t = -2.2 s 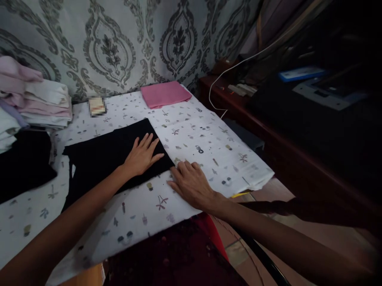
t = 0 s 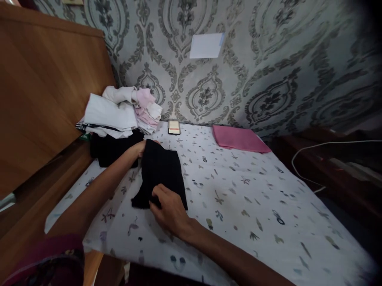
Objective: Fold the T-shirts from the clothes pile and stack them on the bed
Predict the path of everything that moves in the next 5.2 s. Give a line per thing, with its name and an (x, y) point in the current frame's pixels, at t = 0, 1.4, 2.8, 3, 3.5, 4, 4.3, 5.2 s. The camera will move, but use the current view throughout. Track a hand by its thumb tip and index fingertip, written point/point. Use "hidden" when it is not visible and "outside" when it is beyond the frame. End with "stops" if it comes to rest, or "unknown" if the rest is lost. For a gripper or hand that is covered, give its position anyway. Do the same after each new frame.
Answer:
left hand: (161, 138)/(162, 143) (178, 150)/(173, 151) (178, 217)/(187, 199) (177, 209)/(182, 202) (180, 208)/(182, 210) (181, 219)/(182, 223) (178, 214)/(181, 214) (172, 206)/(172, 209)
right hand: (154, 200)/(154, 202) (141, 208)/(140, 189) (168, 153)/(166, 148) (169, 152)/(170, 148) (172, 143)/(178, 151) (169, 145)/(173, 151) (171, 144)/(174, 150) (182, 208)/(181, 213)

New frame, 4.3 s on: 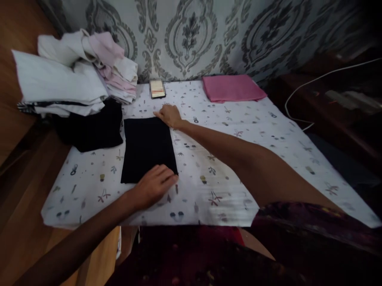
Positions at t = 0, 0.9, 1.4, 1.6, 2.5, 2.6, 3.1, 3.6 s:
left hand: (171, 181)/(174, 180) (164, 176)/(164, 178) (144, 152)/(147, 147) (142, 138)/(140, 127) (146, 123)/(141, 121) (147, 123)/(140, 123) (143, 123)/(141, 122) (140, 114)/(137, 109)
right hand: (154, 111)/(160, 117) (174, 174)/(175, 179) (149, 179)/(146, 175) (139, 191)/(129, 174) (164, 160)/(174, 160) (165, 160)/(173, 159) (159, 128)/(166, 118) (146, 126)/(147, 123)

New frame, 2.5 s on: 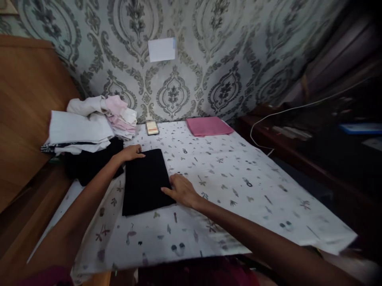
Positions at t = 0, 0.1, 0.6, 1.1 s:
left hand: (145, 156)/(140, 154) (146, 156)/(140, 155) (143, 156)/(141, 155) (142, 149)/(139, 146)
right hand: (162, 188)/(171, 188) (163, 188)/(170, 187) (156, 160)/(162, 151) (146, 158)/(146, 156)

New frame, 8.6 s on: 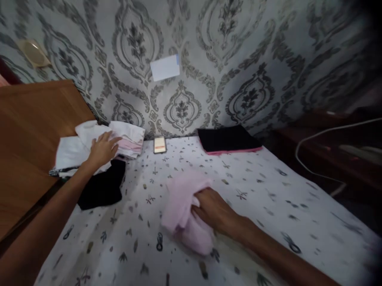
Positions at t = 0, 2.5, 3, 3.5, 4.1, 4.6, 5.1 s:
light pink printed T-shirt: (186, 211) (186, 213) (191, 215) (192, 217) (190, 237) (189, 217) (187, 217)
left hand: (121, 146)/(123, 138) (108, 236)/(103, 232) (135, 234)/(136, 223) (132, 266)/(120, 264) (143, 181)/(143, 178) (160, 165)/(158, 163) unknown
right hand: (189, 205)/(178, 201) (323, 266)/(295, 251) (277, 232)/(263, 215) (253, 211)/(254, 212) (305, 274)/(290, 267) (214, 167)/(212, 161) (215, 167)/(212, 160)

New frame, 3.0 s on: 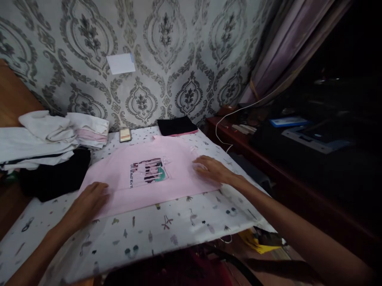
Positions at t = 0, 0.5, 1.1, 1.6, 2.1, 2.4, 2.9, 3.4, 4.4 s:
light pink printed T-shirt: (149, 173) (150, 174) (149, 186) (152, 183) (151, 185) (152, 184) (153, 183) (155, 178) (157, 172)
left hand: (106, 196)/(107, 191) (105, 215)/(95, 217) (110, 161)/(110, 160) (126, 149)/(124, 148) unknown
right hand: (196, 169)/(192, 164) (186, 163)/(187, 164) (199, 176)/(198, 180) (168, 145)/(167, 142) (169, 145)/(167, 141) (169, 145)/(167, 141) (180, 140)/(175, 137) (186, 145)/(185, 139) (177, 132)/(176, 129)

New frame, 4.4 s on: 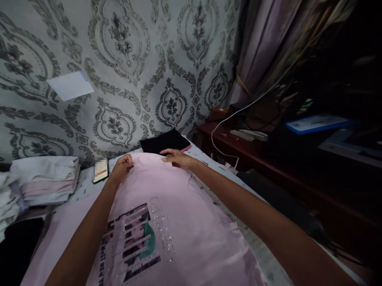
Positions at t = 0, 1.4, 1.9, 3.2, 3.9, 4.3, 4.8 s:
light pink printed T-shirt: (140, 234) (143, 236) (143, 241) (156, 244) (146, 237) stops
left hand: (134, 164)/(128, 164) (151, 155)/(158, 152) (178, 168)/(185, 166) (191, 169)/(194, 168) (153, 149)/(157, 147) (150, 158)/(149, 155) (148, 168)/(150, 162)
right hand: (161, 160)/(160, 154) (177, 163)/(175, 157) (219, 206)/(221, 206) (241, 221)/(245, 223) (164, 151)/(164, 142) (159, 149)/(162, 146) (164, 156)/(159, 152)

